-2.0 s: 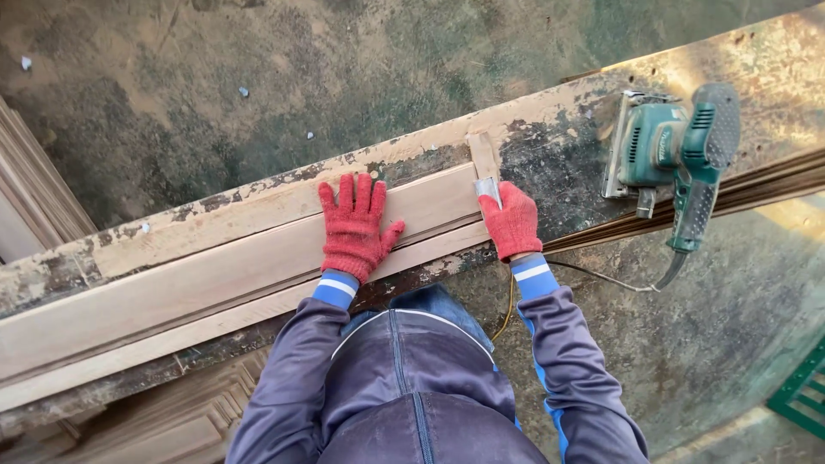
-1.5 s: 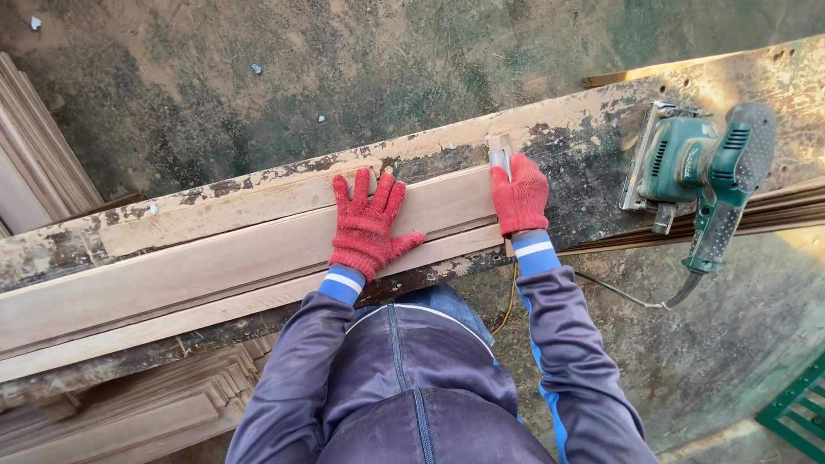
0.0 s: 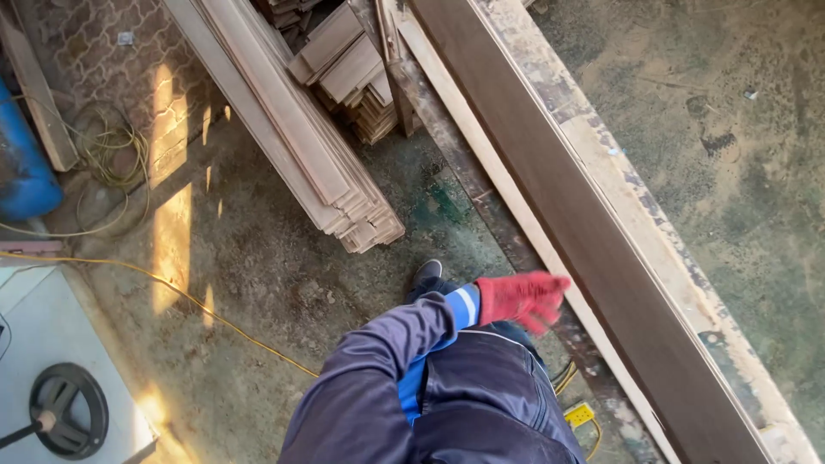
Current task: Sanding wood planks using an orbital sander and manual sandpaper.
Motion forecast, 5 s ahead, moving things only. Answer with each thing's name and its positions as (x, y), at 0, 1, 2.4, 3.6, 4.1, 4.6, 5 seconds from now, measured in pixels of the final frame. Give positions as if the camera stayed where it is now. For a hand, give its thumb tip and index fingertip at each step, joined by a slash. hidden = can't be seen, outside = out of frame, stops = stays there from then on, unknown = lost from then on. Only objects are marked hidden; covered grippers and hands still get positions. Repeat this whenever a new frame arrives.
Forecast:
long pale wooden plank: (586, 232) (383, 267) (274, 110) (262, 2) stops
left hand: (566, 281)/(561, 296) (375, 276)/(380, 271) (288, 120)/(267, 126) (321, 178)/(320, 172) (390, 230)/(395, 224) (414, 244)/(411, 228) (461, 346)/(473, 330)

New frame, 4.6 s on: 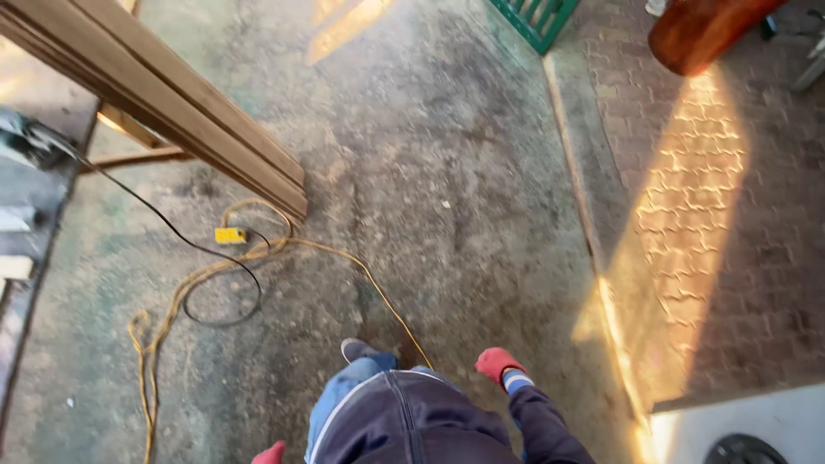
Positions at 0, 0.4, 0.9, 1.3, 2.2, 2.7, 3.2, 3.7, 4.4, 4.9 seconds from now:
long pale wooden plank: hidden hidden (267, 108) (272, 131) (315, 397) (211, 402) (69, 452) outside outside outside
left hand: (288, 421)/(282, 435) (315, 310)/(300, 308) (249, 454)/(260, 454) (303, 422)/(298, 433) outside/(350, 460) outside outside outside outside outside
right hand: (473, 362)/(481, 364) (422, 285)/(431, 293) (297, 77)/(289, 42) (227, 81)/(200, 34) (344, 390)/(319, 389) unknown

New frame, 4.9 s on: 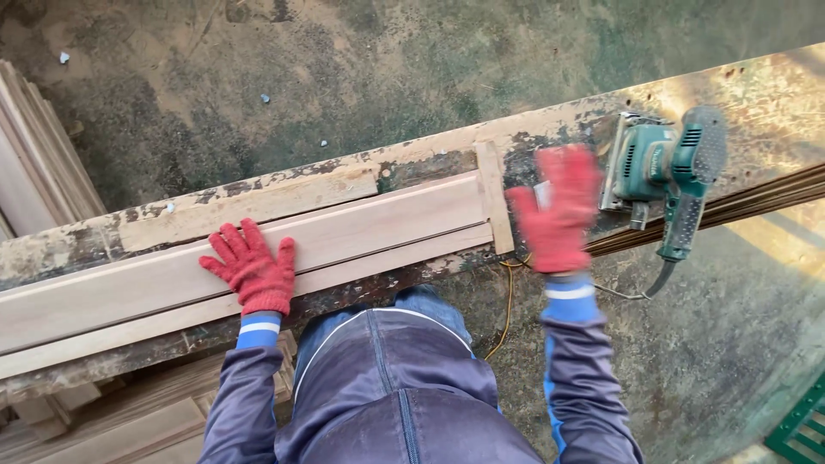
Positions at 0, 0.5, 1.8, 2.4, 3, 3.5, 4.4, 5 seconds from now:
teal orbital sander: (666, 165) (673, 141) (206, 317) (203, 318) (164, 310) (78, 350) (29, 369) (17, 353)
long pale wooden plank: (239, 262) (174, 334) stops
left hand: (291, 239)/(246, 221) (244, 267)/(199, 270) (239, 369)/(271, 335) (229, 322)/(259, 287) (192, 315)/(227, 276) (82, 349)/(131, 313) (26, 375)/(83, 334) (8, 369)/(61, 330)
right hand: (511, 179)/(558, 145) (665, 180)/(665, 177) (261, 362)/(266, 343) (227, 353)/(229, 327) (172, 350)/(177, 324) (77, 387)/(86, 361) (23, 396)/(40, 373) (31, 384)/(48, 359)

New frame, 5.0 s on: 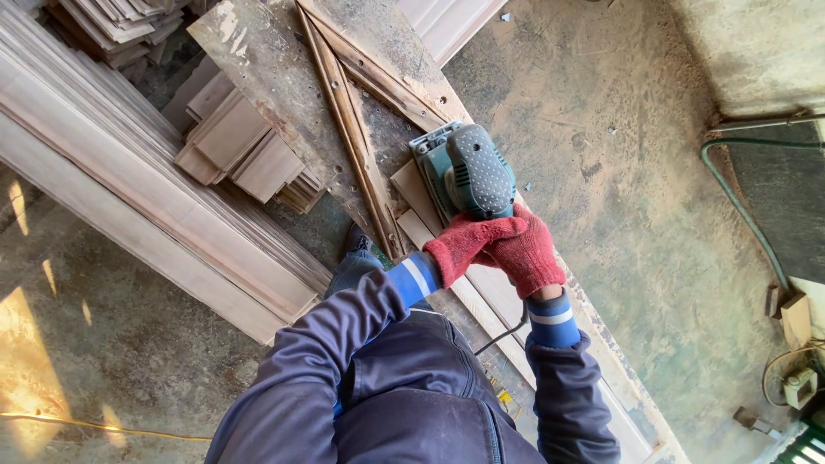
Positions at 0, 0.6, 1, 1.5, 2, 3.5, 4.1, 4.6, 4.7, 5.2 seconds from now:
teal orbital sander: (467, 173) (449, 178) (498, 204) (555, 278) (597, 326) (483, 160) (542, 251) (592, 321) (599, 329) (570, 272)
left hand: (517, 226)/(503, 213) (507, 230)/(493, 216) (549, 259)/(531, 247) (605, 344)/(575, 334) (638, 400)/(590, 378) (528, 220)/(513, 212) (575, 314)/(552, 301) (624, 397)/(584, 374) (626, 405)/(587, 381) (609, 342)/(572, 320)
right hand: (481, 230)/(492, 224) (484, 229)/(482, 221) (526, 258)/(521, 253) (560, 336)/(569, 327) (583, 378)/(589, 372) (501, 213)/(501, 214) (540, 304)/(547, 302) (577, 361)/(582, 356) (579, 356)/(584, 351) (554, 299)/(560, 293)

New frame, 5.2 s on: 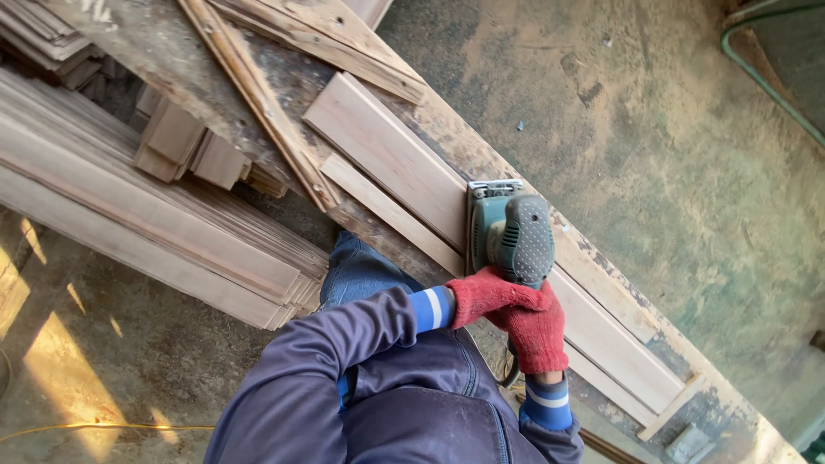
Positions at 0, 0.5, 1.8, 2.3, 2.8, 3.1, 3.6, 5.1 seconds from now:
teal orbital sander: (511, 235) (389, 153) (549, 266) (620, 338) (557, 294) (500, 247) (403, 187) (666, 389)
left hand: (558, 305)/(533, 286) (439, 210)/(440, 199) (595, 334)/(576, 310) (659, 421)/(614, 384) (604, 368)/(569, 333) (541, 316)/(523, 286) (455, 246)/(448, 230) outside/(648, 446)
right hand: (494, 269)/(510, 260) (391, 219)/(416, 206) (543, 320)/(550, 312) (589, 381)/(592, 367) (536, 341)/(541, 325) (495, 306)/(503, 290) (434, 255)/(443, 237) (626, 418)/(625, 409)

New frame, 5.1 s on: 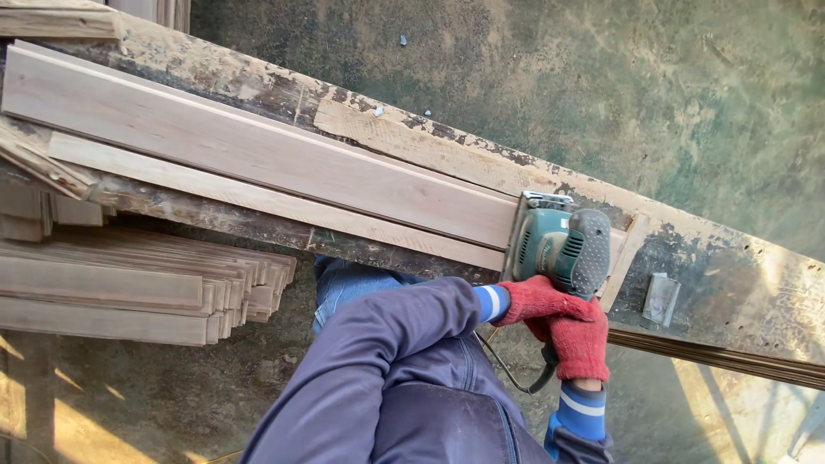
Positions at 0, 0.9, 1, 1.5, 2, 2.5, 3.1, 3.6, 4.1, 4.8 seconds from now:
teal orbital sander: (561, 247) (331, 176) (310, 170) (147, 117) (225, 134) (422, 180) (627, 266) (581, 251) (493, 231) (655, 269)
left hand: (614, 328)/(574, 318) (381, 228)/(385, 214) (358, 220)/(365, 207) (205, 155)/(226, 148) (281, 188)/(290, 181) (470, 248)/(467, 232) (675, 335)/(639, 336) (621, 323)/(599, 317) (545, 290)/(541, 280) (755, 340)/(691, 328)
right hand: (519, 296)/(529, 287) (344, 241)/(364, 230) (327, 234)/(347, 223) (213, 174)/(240, 167) (283, 191)/(308, 187) (452, 238)/(468, 238) (592, 310)/(601, 309) (567, 304)/(577, 303) (519, 298)/(528, 283) (625, 326)/(638, 311)

